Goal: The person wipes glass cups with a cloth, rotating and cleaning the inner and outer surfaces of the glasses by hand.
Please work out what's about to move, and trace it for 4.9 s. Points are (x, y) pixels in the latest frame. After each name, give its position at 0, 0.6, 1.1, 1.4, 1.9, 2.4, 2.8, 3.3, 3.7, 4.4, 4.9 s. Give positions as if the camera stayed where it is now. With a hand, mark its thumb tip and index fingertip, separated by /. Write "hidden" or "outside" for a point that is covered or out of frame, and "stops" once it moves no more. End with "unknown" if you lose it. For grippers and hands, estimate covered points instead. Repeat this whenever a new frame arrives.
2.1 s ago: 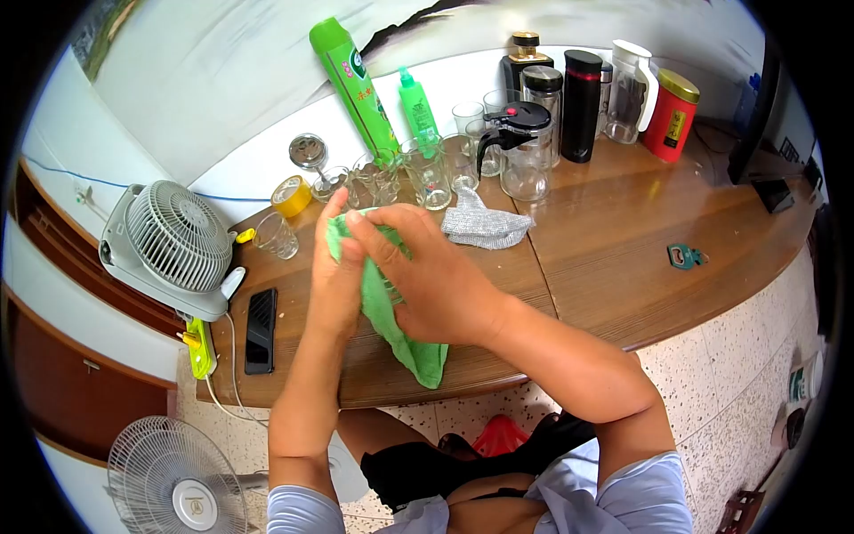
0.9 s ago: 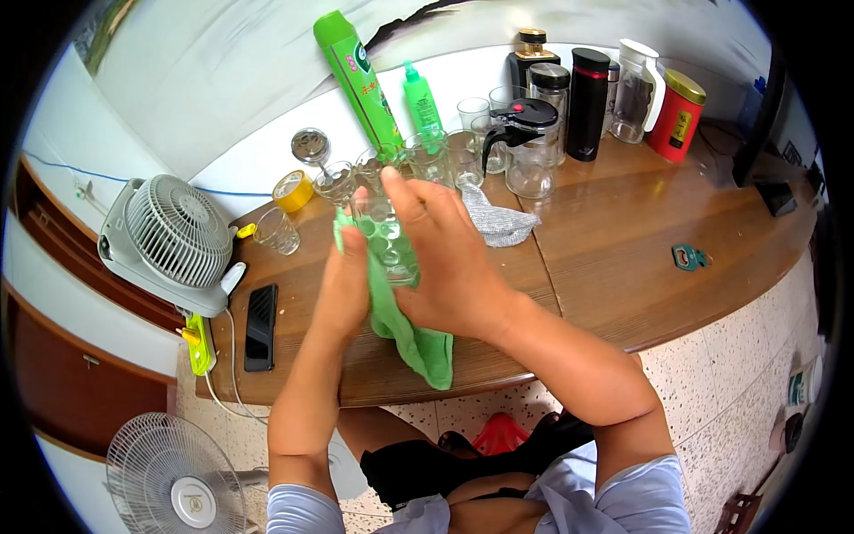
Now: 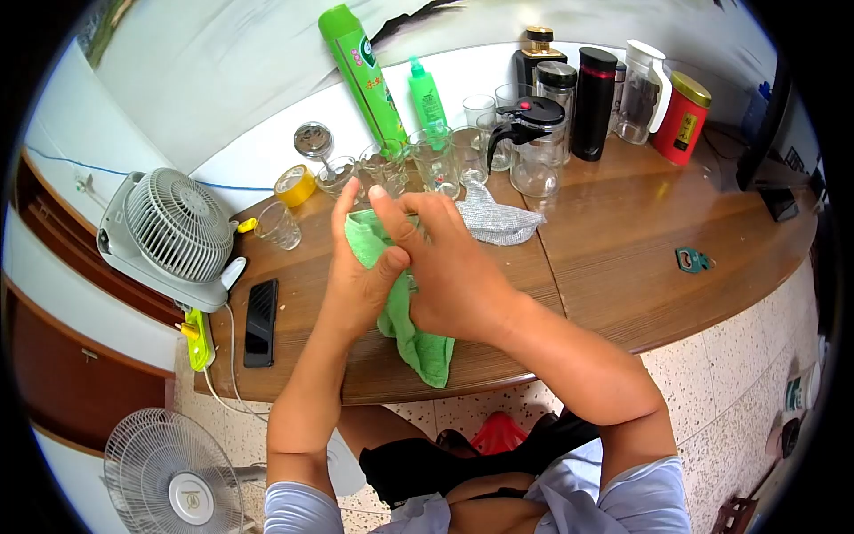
green cleaning cloth: (398, 304) (395, 306) (373, 306) (394, 301) (386, 306) (376, 301) (375, 308) (392, 304) (401, 304) (387, 298) (393, 308)
clear dimpled glass cup: (394, 248) (391, 245) (372, 253) (396, 247) (385, 245) (382, 258) (377, 246) (386, 245) (397, 218) (407, 234) (423, 244)
left hand: (394, 249)/(361, 184) (369, 238)/(373, 186) (302, 202)/(386, 197) (363, 234)/(358, 182) (350, 219)/(380, 194) (302, 220)/(369, 189) (292, 222)/(385, 203) (381, 241)/(399, 198) (382, 235)/(393, 194) (362, 230)/(358, 202) (383, 246)/(410, 255)
right hand: (413, 276)/(378, 192) (407, 270)/(390, 175) (381, 291)/(392, 174) (407, 275)/(385, 185) (395, 275)/(394, 173) (393, 296)/(362, 212) (376, 296)/(400, 194) (394, 276)/(393, 206) (371, 269)/(408, 186) (392, 267)/(410, 172) (398, 269)/(406, 201)

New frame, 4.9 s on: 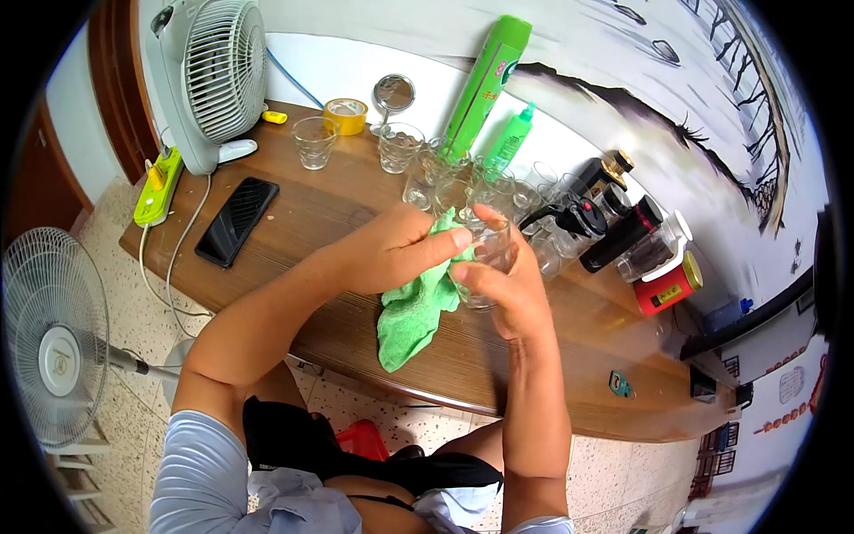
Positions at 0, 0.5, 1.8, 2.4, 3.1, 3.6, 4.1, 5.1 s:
green cleaning cloth: (420, 294) (420, 305) (424, 278) (425, 277) (427, 288) (427, 284) (423, 272) (435, 286)
clear dimpled glass cup: (482, 259) (484, 259) (477, 221) (477, 216) (480, 240) (485, 236) (511, 235) (481, 245)
left hand: (457, 240)/(458, 258) (478, 251)/(457, 277) (462, 203)/(480, 226) (457, 200)/(479, 226) (468, 226)/(484, 245) (472, 227)/(491, 235) (448, 197)/(485, 200) (461, 212)/(463, 175)
right hand: (459, 266)/(477, 213) (456, 278)/(476, 204) (455, 251)/(497, 191) (463, 252)/(494, 202) (457, 264)/(489, 193) (474, 259)/(508, 183) (477, 239)/(541, 208) (457, 254)/(501, 226)

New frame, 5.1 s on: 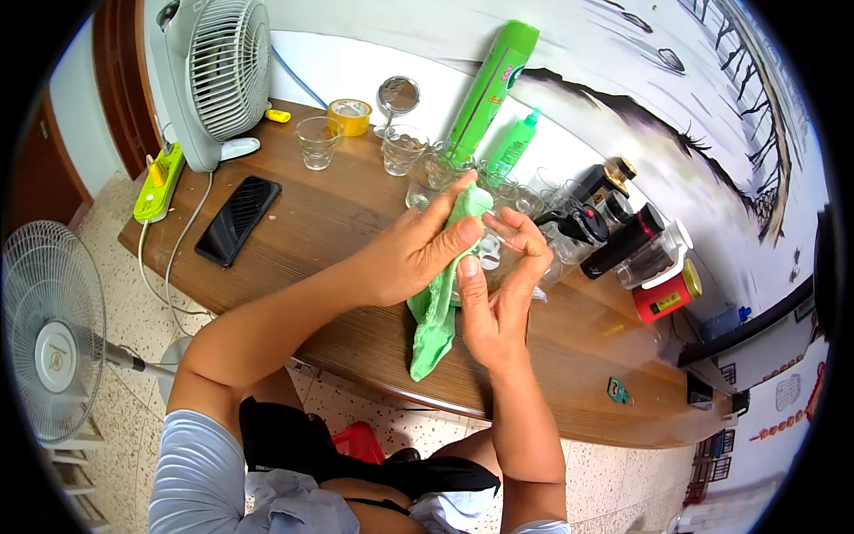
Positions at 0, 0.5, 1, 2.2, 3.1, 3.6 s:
green cleaning cloth: (439, 291) (440, 299) (433, 282) (433, 319) stops
clear dimpled glass cup: (486, 251) (488, 249) (469, 256) (472, 262) (479, 250) (475, 257)
left hand: (468, 217)/(469, 180) (472, 220)/(489, 231) (449, 188)/(488, 225) (473, 288)/(474, 194) (458, 285)/(474, 207) (463, 301)/(477, 215)
right hand: (462, 260)/(507, 232) (475, 246)/(507, 240) (469, 251)/(478, 251) (484, 244)/(470, 258) (499, 236)/(473, 239) (499, 260)/(474, 247)

